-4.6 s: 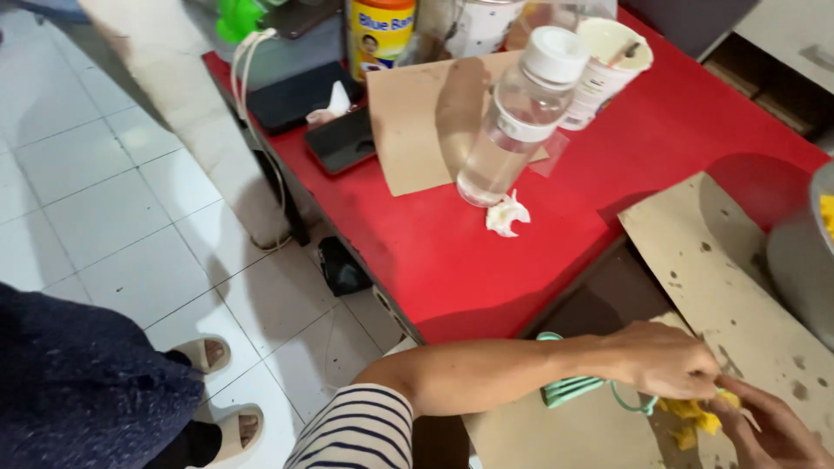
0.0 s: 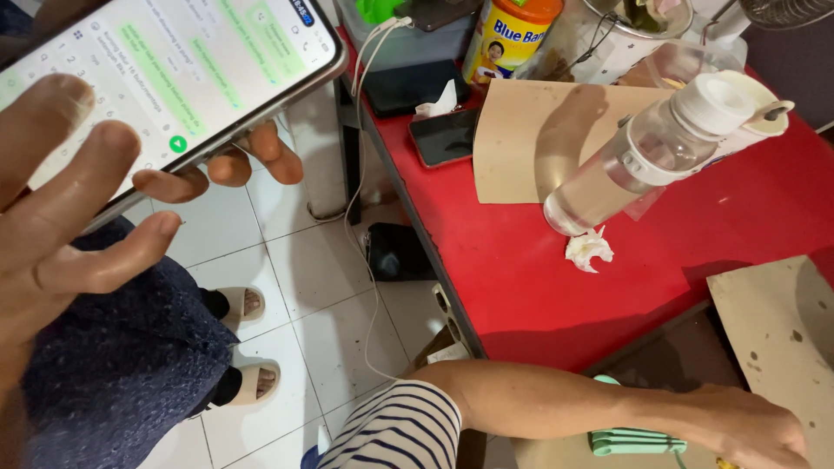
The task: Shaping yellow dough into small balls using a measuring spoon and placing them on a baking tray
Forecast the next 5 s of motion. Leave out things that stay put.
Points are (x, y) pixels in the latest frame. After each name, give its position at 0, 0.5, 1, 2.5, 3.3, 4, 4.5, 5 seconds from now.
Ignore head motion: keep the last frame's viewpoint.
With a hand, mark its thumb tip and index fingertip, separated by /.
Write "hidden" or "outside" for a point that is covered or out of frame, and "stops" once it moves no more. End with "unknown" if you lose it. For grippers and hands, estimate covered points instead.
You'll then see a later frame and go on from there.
mint green measuring spoon set: (645, 440) (641, 436) (672, 456) (677, 448) (665, 450) (653, 444) (661, 449) (653, 450)
left hand: (824, 467)/(758, 468) (781, 460)/(755, 449) outside (766, 448)/(744, 449) (779, 460)/(770, 466) (759, 456)/(728, 459) (768, 463)/(735, 464) outside/(732, 463)

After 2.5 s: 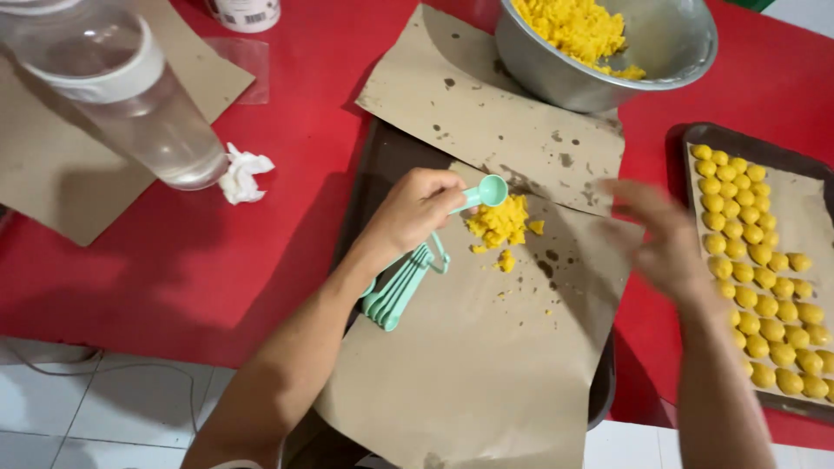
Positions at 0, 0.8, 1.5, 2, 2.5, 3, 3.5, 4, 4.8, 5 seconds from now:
mint green measuring spoon set: (424, 258) (430, 259) (420, 265) (422, 265) (419, 272) (420, 278) (433, 272) (452, 256) (425, 269) (426, 271)
yellow dough ball: hidden hidden hidden hidden (521, 204) (501, 216) (501, 208) (511, 198) (501, 206) (506, 211)
left hand: (461, 197)/(453, 213) (475, 196)/(483, 198) (469, 203)/(462, 221) (470, 206)/(464, 223) (474, 214)/(460, 226) (471, 214)/(472, 234) (477, 211)/(474, 227) (498, 193)/(494, 202) (478, 209)/(478, 223) (486, 208)/(478, 231)
right hand: (613, 220)/(609, 186) (523, 221)/(525, 207) (522, 226)/(514, 210) (537, 227)/(526, 214) (522, 214)/(523, 193) (496, 231)/(503, 195) (515, 215)/(513, 196) (542, 203)/(520, 191) (518, 212)/(519, 195) (492, 224)/(500, 187)

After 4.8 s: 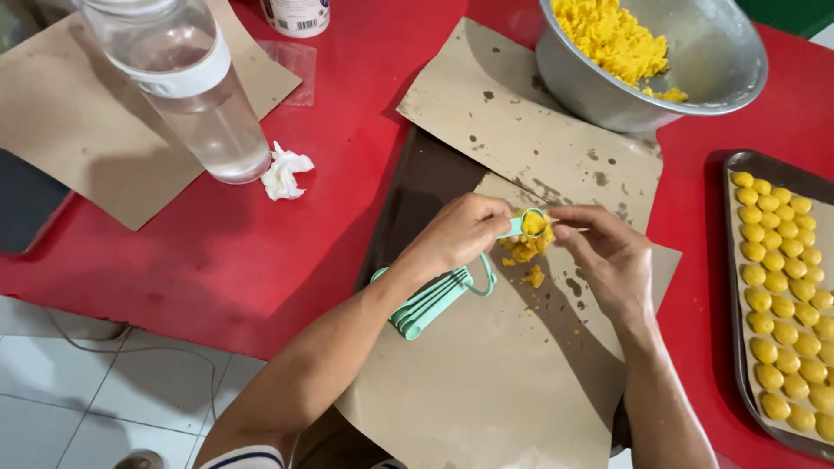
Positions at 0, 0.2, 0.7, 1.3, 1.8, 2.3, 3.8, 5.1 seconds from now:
mint green measuring spoon set: (450, 281) (451, 284) (452, 286) (459, 286) stops
yellow dough ball: (533, 224) (539, 230) (540, 237) (547, 235) (545, 240) (549, 241) (553, 242) hidden
left hand: (509, 225)/(507, 239) (518, 225)/(507, 248) (524, 231)/(501, 256) (531, 235)/(514, 252) (532, 237)/(504, 262) (528, 240)/(520, 254) (533, 242)/(525, 260) (529, 241)/(510, 237)
right hand: (551, 232)/(553, 215) (523, 241)/(534, 204) (543, 233)/(537, 211) (559, 235)/(545, 214) (556, 231)/(531, 217) (548, 241)/(536, 219) (544, 242)/(538, 225) (543, 225)/(537, 227)

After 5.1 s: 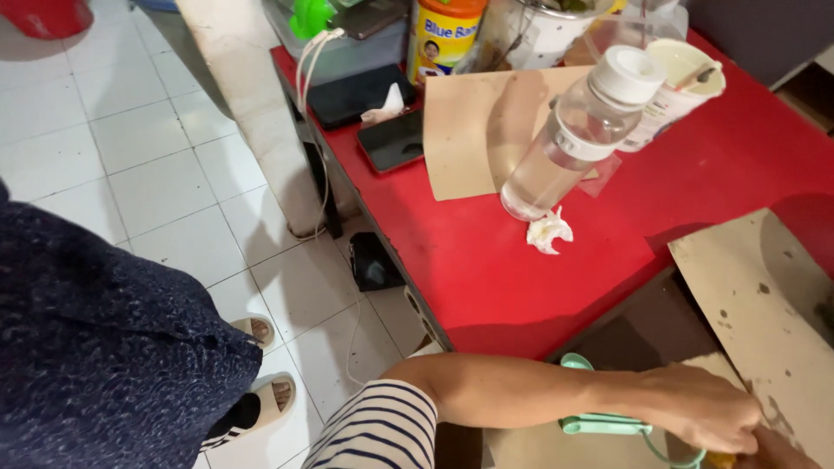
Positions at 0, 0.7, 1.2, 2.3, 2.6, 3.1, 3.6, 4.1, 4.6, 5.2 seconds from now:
mint green measuring spoon set: (625, 423) (616, 426) (636, 414) (648, 417) (645, 412) (641, 419) (648, 427) (652, 426) (659, 434) (667, 437)
left hand: (744, 440)/(720, 419) (726, 435)/(692, 434) (705, 406)/(700, 424) (703, 401)/(693, 424) (701, 398)/(699, 415) (727, 411)/(718, 418) (736, 424)/(706, 426) (731, 421)/(712, 429) (733, 431)/(717, 441) (736, 433)/(718, 442)
right hand: (736, 437)/(724, 434) outside outside outside outside outside outside/(764, 468) outside/(754, 467) outside outside

